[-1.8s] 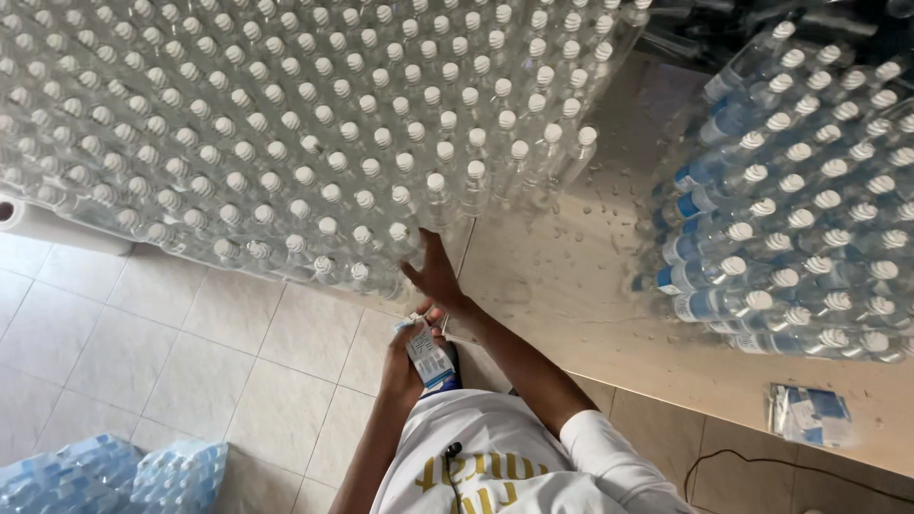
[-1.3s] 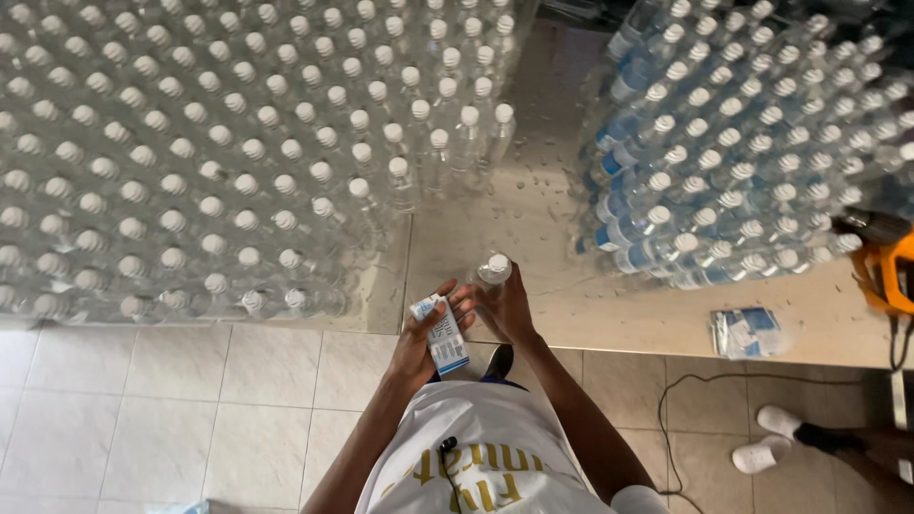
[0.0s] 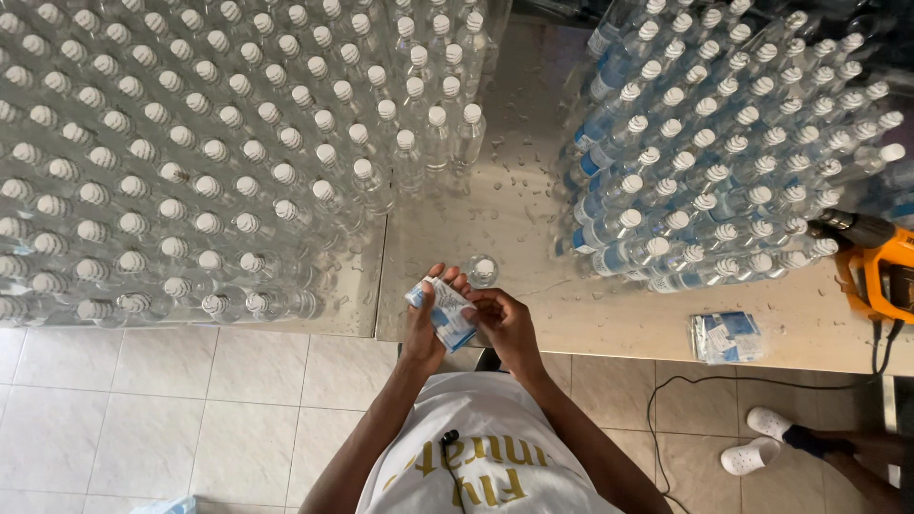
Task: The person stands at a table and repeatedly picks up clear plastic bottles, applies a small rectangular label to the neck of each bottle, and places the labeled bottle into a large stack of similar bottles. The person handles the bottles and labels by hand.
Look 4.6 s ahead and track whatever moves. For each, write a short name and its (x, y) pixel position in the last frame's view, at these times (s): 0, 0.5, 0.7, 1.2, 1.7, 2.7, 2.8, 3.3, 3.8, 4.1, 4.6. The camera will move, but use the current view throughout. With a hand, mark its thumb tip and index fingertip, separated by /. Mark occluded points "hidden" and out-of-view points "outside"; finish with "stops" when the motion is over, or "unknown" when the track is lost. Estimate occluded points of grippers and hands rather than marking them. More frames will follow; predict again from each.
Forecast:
stack of blue and white labels: (444, 314) (437, 334) (440, 339) (438, 266) (436, 266) (433, 274) (437, 275) (445, 281) (445, 280) (446, 280) (479, 287)
clear bottle with white cap: (483, 273) (483, 273) (483, 273) (483, 273) (483, 273) (478, 274) (478, 276) (478, 278) (478, 276) (479, 276) (513, 288)
blue and white label sleeve: (456, 310) (469, 314) (478, 325) (484, 257) (481, 264) (477, 271) (479, 272) (476, 282) (474, 284) (476, 284) (506, 293)
left hand: (426, 283)/(441, 264) (455, 307)/(464, 298) (473, 320)/(477, 313) (467, 244)/(470, 243) (468, 265)/(470, 249) (462, 275)/(463, 255) (467, 286)/(465, 254) (465, 286)/(462, 265) (461, 283)/(458, 267) (461, 287)/(460, 272) (493, 290)/(492, 276)
right hand: (461, 311)/(467, 295) (491, 318)/(481, 303) (490, 318)/(481, 314) (506, 277)/(511, 272) (488, 287)/(487, 285) (479, 291)/(490, 234) (478, 295)/(488, 236) (475, 296)/(487, 242) (475, 300)/(479, 250) (475, 300)/(478, 252) (497, 305)/(525, 270)

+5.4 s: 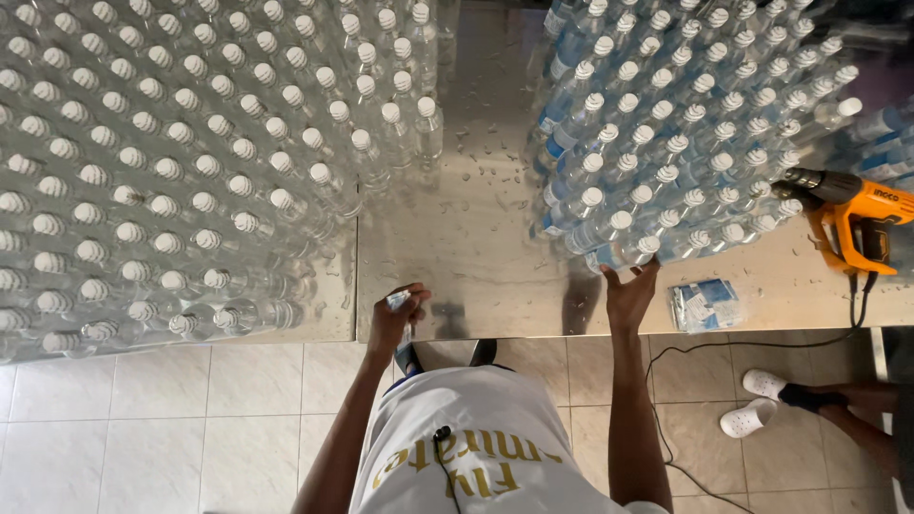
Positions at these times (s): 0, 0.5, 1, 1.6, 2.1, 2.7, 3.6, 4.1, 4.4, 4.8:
stack of blue and white labels: (401, 308) (469, 274) (572, 231) (564, 232) (396, 338) (347, 332) (432, 318) (429, 330) (420, 302) (428, 253)
clear bottle with white cap: (623, 254) (631, 245) (632, 239) (639, 229) stops
blue and white label sleeve: (601, 258) (613, 251) (620, 245) (623, 239) hidden hidden hidden hidden hidden hidden
clear bottle with white cap: hidden hidden hidden hidden (368, 159) (379, 222) (467, 265) stops
blue and white label sleeve: hidden hidden hidden hidden hidden hidden (441, 311) (462, 312) (455, 298) (471, 246)
left hand: (416, 299)/(421, 285) (495, 281)/(479, 252) (607, 245)/(552, 181) (592, 240)/(545, 178) (392, 311)/(387, 295) (338, 302)/(352, 282) (424, 289)/(433, 271) (447, 308)/(449, 296) (446, 285)/(447, 284) (457, 233)/(458, 232)
right hand: (600, 267)/(648, 251) (609, 263)/(701, 256) (601, 249)/(695, 240) (607, 240)/(696, 230) (461, 275)/(457, 247) (370, 235)/(396, 200) (443, 315)/(453, 314) (479, 305)/(467, 294) (476, 309)/(473, 301) (494, 261)/(501, 257)

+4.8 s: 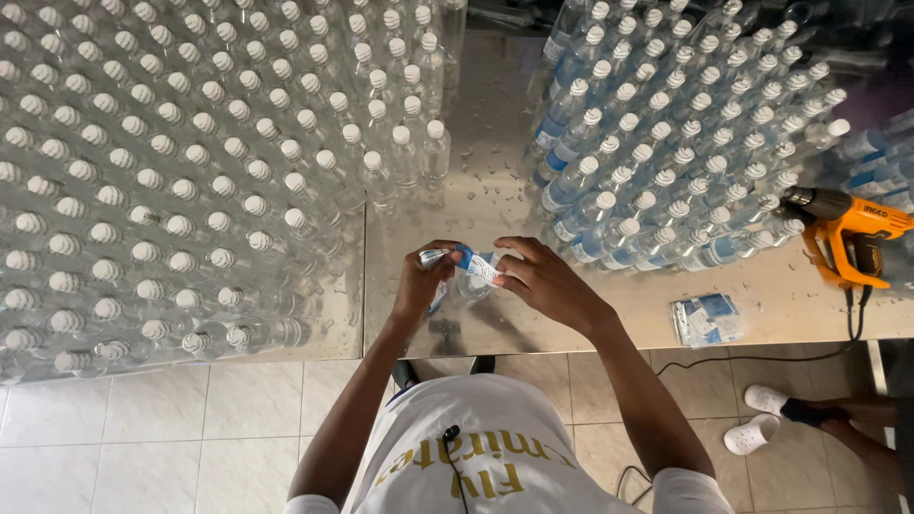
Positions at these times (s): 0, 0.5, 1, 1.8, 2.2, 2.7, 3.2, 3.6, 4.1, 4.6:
stack of blue and white labels: (433, 273) (428, 279) (444, 290) (443, 294) (443, 295) (433, 297) (436, 297) (439, 298) (439, 298) (488, 301)
clear bottle with white cap: (471, 283) (471, 283) (475, 285) (475, 285) (475, 283) (475, 281) (474, 284) (475, 285) (475, 287) (549, 302)
blue and white label sleeve: (476, 266) (479, 269) (481, 273) (478, 275) (474, 277) (476, 276) (474, 287) (472, 294) (474, 296) (538, 305)
left hand: (461, 253)/(462, 251) (466, 278)/(466, 261) (472, 285)/(476, 272) (466, 285)/(469, 273) (466, 290)/(466, 276) (461, 293)/(455, 274) (458, 296)/(453, 277) (453, 296)/(452, 283) (452, 298)/(453, 285) (504, 307)/(507, 289)
right hand: (499, 281)/(505, 277) (486, 290)/(488, 286) (486, 292)/(487, 272) (487, 294)/(486, 265) (480, 297)/(485, 244) (473, 302)/(479, 255) (470, 305)/(474, 264) (466, 309)/(470, 274) (463, 312)/(476, 267) (524, 312)/(551, 294)

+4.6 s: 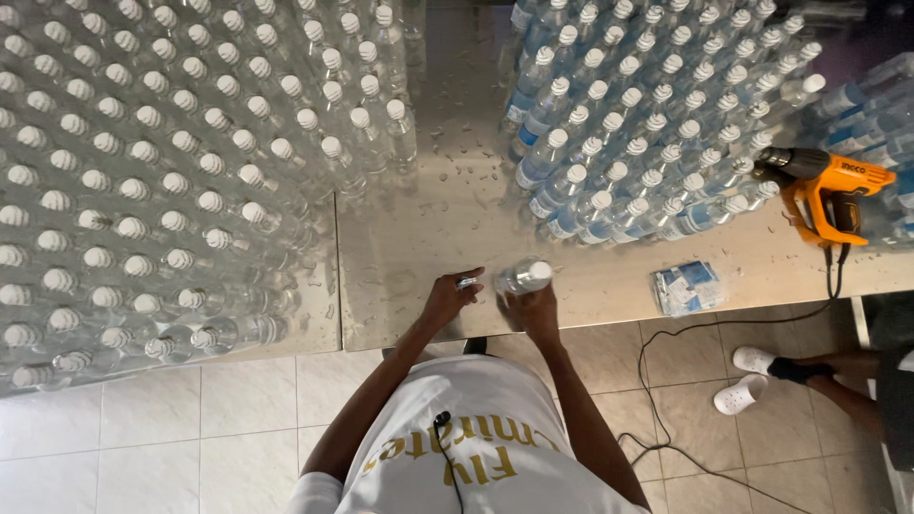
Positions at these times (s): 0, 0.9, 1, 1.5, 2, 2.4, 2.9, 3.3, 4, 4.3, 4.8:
stack of blue and white labels: (466, 283) (412, 299) (398, 307) (348, 337) (392, 301) (406, 311) (411, 320) (402, 335) (402, 252) (404, 261) (406, 265)
clear bottle with white cap: (523, 280) (677, 223) stops
blue and white label sleeve: (508, 284) (658, 230) stops
clear bottle with white cap: (401, 134) (401, 134) (401, 134) (402, 134) (434, 261) (441, 269) stops
blue and white label sleeve: hidden hidden hidden hidden hidden hidden (410, 304) (424, 329) (436, 256) (439, 256) (435, 265)
left hand: (481, 288)/(484, 269) (429, 302)/(431, 285) (414, 299)/(419, 283) (336, 311)/(338, 286) (384, 266)/(395, 248) (405, 286)/(408, 268) (393, 292)/(408, 278) (426, 310)/(433, 305) (437, 236)/(437, 231) (433, 237)/(436, 233) (435, 267)/(439, 248)
right hand: (501, 291)/(528, 271) (621, 254)/(669, 259) (556, 247)/(600, 241) (385, 154)/(420, 125) (407, 282)/(436, 246) (456, 310)/(453, 329) (432, 315)/(438, 310) (451, 318)/(442, 308) (468, 263)/(473, 260) (464, 268)/(469, 267) (449, 291)/(453, 239)

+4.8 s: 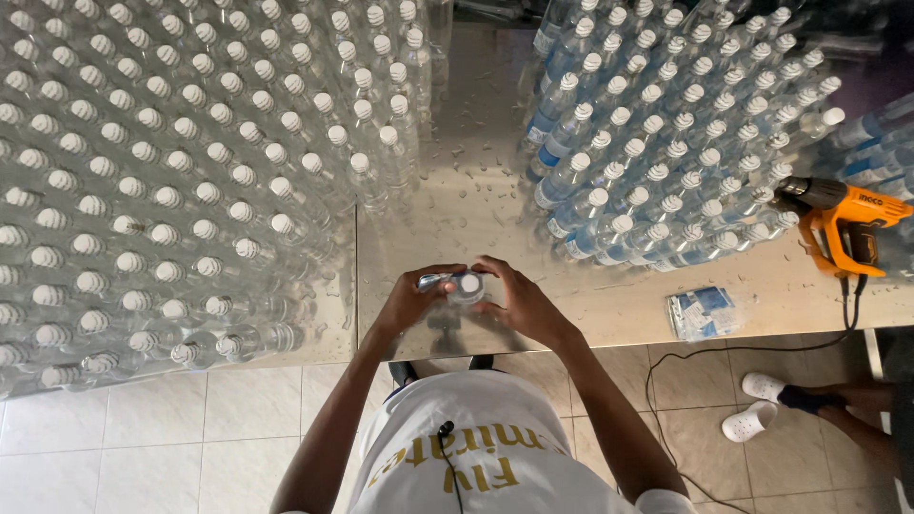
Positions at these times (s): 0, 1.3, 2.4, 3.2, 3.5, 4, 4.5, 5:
stack of blue and white labels: (430, 283) (398, 317) (422, 332) (363, 363) (372, 343) (428, 331) (430, 339) (428, 341)
clear bottle with white cap: (466, 290) (468, 290) (678, 275) stops
blue and white label sleeve: (466, 287) (460, 297) (653, 277) stops
clear bottle with white cap: (393, 157) (393, 157) (393, 157) (364, 182) (407, 245) (459, 283) stops
left hand: (458, 286)/(463, 267) (420, 306)/(420, 285) (433, 315)/(442, 292) (356, 339)/(360, 311) (366, 317)/(373, 297) (430, 302)/(435, 293) (400, 303)/(443, 298) (441, 313)/(455, 310)
right hand: (473, 310)/(479, 259) (460, 314)/(470, 275) (654, 280)/(699, 273) (354, 197)/(386, 169) (394, 256)/(426, 228) (472, 318)/(470, 331) (453, 328)/(452, 317) (480, 322)/(477, 310)

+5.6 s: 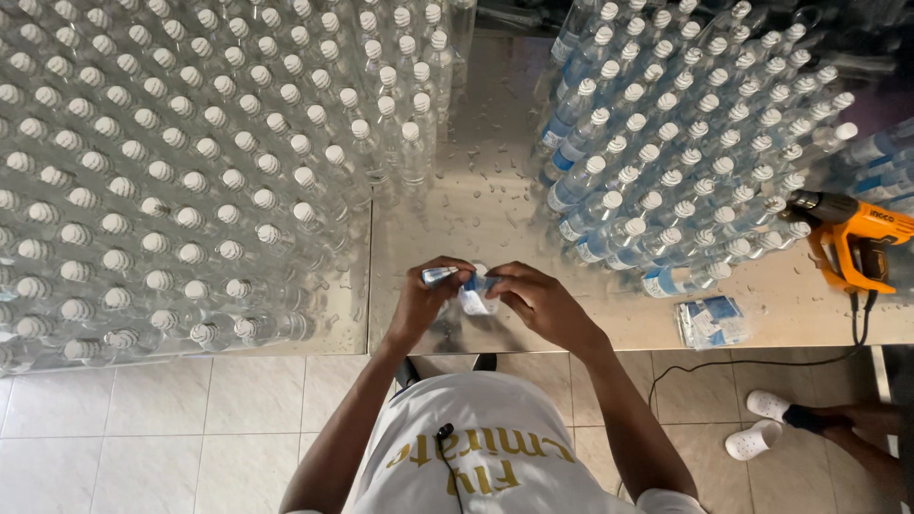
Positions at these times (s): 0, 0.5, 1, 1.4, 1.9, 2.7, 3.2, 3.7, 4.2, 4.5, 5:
stack of blue and white labels: (437, 277) (437, 247) (441, 244) (440, 257) (427, 274) (437, 289) (436, 291) (463, 309) (449, 323) (402, 347) (388, 339)
clear bottle with white cap: (476, 277) (476, 277) (476, 277) (475, 278) (476, 281) (474, 285) (474, 285) (553, 296) (660, 281) stops
blue and white label sleeve: (478, 293) (481, 258) (479, 261) (474, 275) (476, 277) (470, 292) (468, 295) (536, 299) (635, 285) stops
clear bottle with white cap: (413, 154) (413, 154) (413, 154) (413, 154) (413, 154) (413, 154) (413, 154) (413, 154) (413, 154) (413, 154) (434, 211)
left hand: (473, 272)/(475, 267) (466, 241)/(470, 238) (468, 237)/(470, 234) (463, 254)/(472, 250) (453, 261)/(461, 254) (451, 285)/(455, 278) (450, 287)/(455, 279) (476, 284)/(484, 277) (455, 302)/(459, 278) (400, 317)/(405, 296) (378, 305)/(387, 293)
right hand: (499, 295)/(491, 296) (508, 262)/(498, 258) (505, 267)/(488, 256) (495, 290)/(495, 289) (485, 294)/(485, 249) (476, 303)/(476, 268) (468, 312)/(481, 260) (534, 308)/(573, 277) (622, 281)/(680, 290) (433, 219)/(453, 193) (417, 226)/(454, 199)

